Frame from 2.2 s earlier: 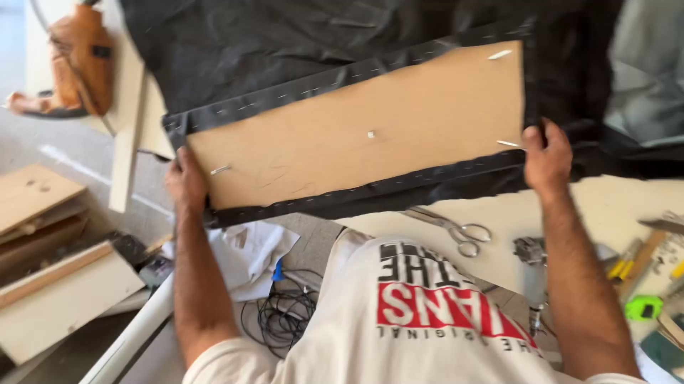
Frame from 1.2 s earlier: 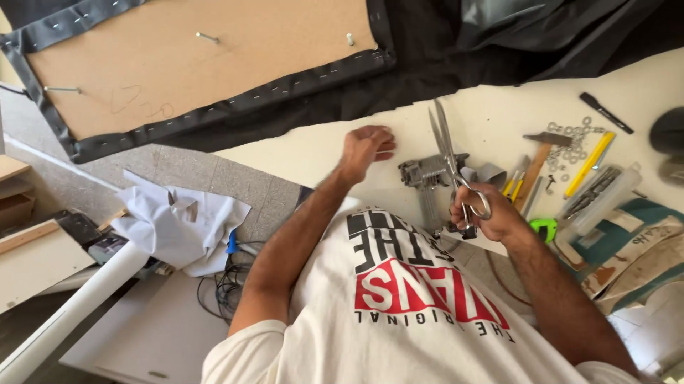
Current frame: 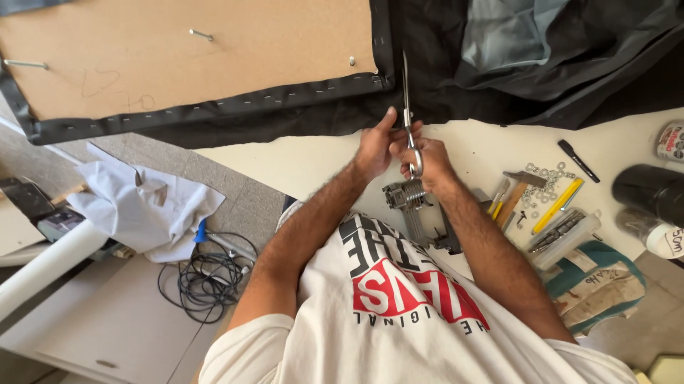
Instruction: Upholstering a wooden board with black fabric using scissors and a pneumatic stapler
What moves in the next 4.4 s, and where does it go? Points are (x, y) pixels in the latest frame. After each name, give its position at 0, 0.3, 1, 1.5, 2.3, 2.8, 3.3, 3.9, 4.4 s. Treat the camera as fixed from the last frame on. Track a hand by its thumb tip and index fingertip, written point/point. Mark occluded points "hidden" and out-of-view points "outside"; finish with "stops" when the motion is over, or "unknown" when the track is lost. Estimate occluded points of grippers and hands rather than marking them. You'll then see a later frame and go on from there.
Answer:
large metal scissors: (408, 119) (408, 92) (405, 21) outside outside outside outside (500, 51) (529, 76)
wide black fabric sheet: (289, 123) (289, 126) (282, 133) outside outside outside outside outside outside
crumpled black fabric with gray backing: (545, 59) (545, 59) (545, 59) (545, 59) (545, 59) (545, 59) (545, 59) (556, 39) (555, 55)
left hand: (404, 104)/(410, 123) (404, 133)/(396, 132) (396, 123)/(409, 133) (397, 126)/(413, 141) (402, 142)/(417, 156) (403, 144)/(423, 163) (413, 154)/(430, 156) (344, 160)/(348, 163) (248, 178)/(252, 181)
right hand: (393, 151)/(403, 155) (396, 126)/(403, 131) (389, 37)/(400, 61) outside outside outside outside (477, 86)/(503, 85) (506, 112)/(524, 108)

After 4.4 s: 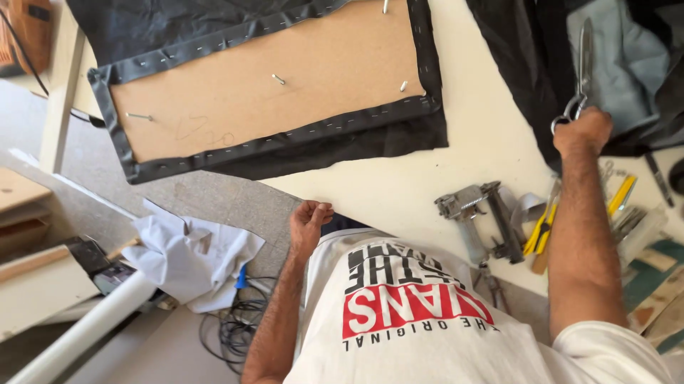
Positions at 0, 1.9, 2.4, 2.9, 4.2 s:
wooden board with black edging: (274, 85) (355, 77) (387, 95) (391, 128) (443, 93)
large metal scissors: (580, 87) hidden hidden hidden (561, 153)
crumpled black fabric with gray backing: (598, 69) hidden hidden hidden (658, 117)
left hand: (323, 203)/(326, 207) (177, 19)/(170, 37) (195, 24)/(194, 36) (233, 26)/(228, 36) (495, 191)/(495, 172)
right hand: (561, 124)/(579, 118) (510, 123)/(505, 125) (543, 171)/(539, 174) (502, 211)/(507, 209) (582, 193)/(603, 175)

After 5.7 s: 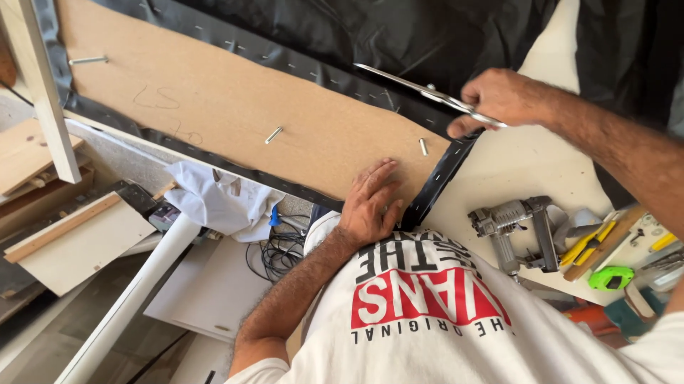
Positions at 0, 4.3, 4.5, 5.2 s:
wooden board with black edging: (256, 126) (251, 102) stops
large metal scissors: (433, 94) outside outside (535, 107)
wide black fabric sheet: (406, 32) outside outside outside
left hand: (400, 199)/(401, 184) outside outside unknown
right hand: (446, 136)/(481, 121) (245, 35)/(260, 19) (248, 30)/(259, 15) (515, 146)/(537, 167)

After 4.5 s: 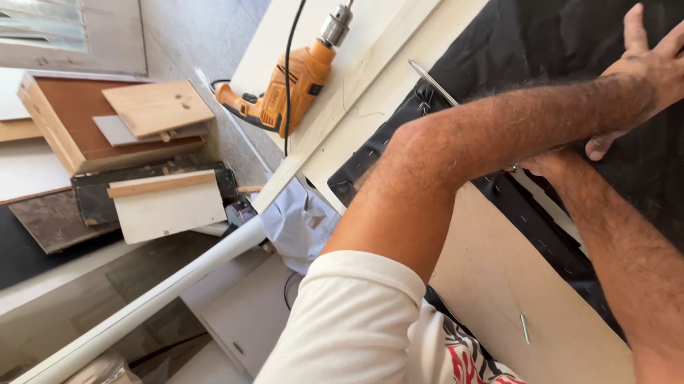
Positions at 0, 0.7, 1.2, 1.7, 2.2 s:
wooden board with black edging: (513, 293) (513, 293) (513, 293) (509, 273) (512, 271)
large metal scissors: (440, 92) outside outside outside outside
wide black fabric sheet: (566, 48) (597, 98) (629, 150) stops
right hand: (485, 173)/(499, 164) outside outside (656, 376)/(646, 373) (625, 380)/(618, 370)

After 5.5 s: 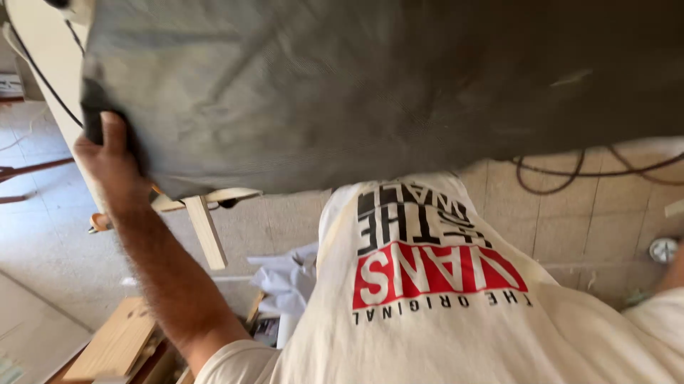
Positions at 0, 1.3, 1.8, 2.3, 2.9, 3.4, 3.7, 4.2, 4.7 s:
large metal scissors: hidden hidden hidden (375, 80) (361, 55) outside outside outside outside
narrow black fabric piece: (374, 91) (369, 99) (346, 137) (328, 124) (296, 167) (343, 161) (357, 135) (401, 68) (440, 8)
left hand: (112, 110)/(118, 139) (172, 135)/(167, 129) (171, 174)/(159, 175) (208, 155)/(178, 145) (176, 263)/(175, 258) (204, 267)/(210, 274) (213, 226)/(201, 226) outside outside

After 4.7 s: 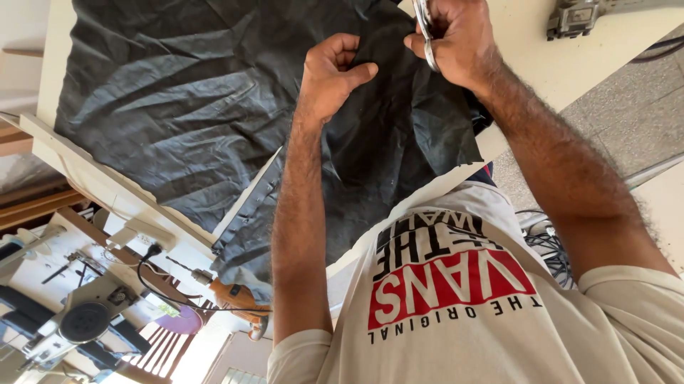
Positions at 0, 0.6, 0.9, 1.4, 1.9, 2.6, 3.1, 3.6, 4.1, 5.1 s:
large metal scissors: (424, 27) (414, 112) (412, 117) (410, 119) (411, 120) (427, 59) (410, 49) (463, 92) (464, 154) (418, 213)
narrow black fabric piece: (369, 149) (357, 165) (360, 171) (360, 168) (361, 169) (364, 160) (363, 155) (350, 177) (350, 177) (362, 176)
left hand: (376, 68)/(372, 50) (362, 93)/(360, 70) (372, 106)/(371, 86) (372, 108)/(355, 105) (372, 109)/(363, 96) (372, 83)/(365, 85) (368, 84)/(369, 73) (397, 156)/(382, 130) (462, 256)/(452, 239) (378, 248)/(373, 237)
right hand: (407, 41)/(429, 33) (406, 176)/(451, 144) (403, 180)/(455, 144) (402, 176)/(449, 148) (410, 166)/(452, 152) (401, 74)/(434, 61) (392, 62)/(425, 55) (445, 134)/(463, 117) (448, 175)/(463, 169) (429, 242)/(437, 235)

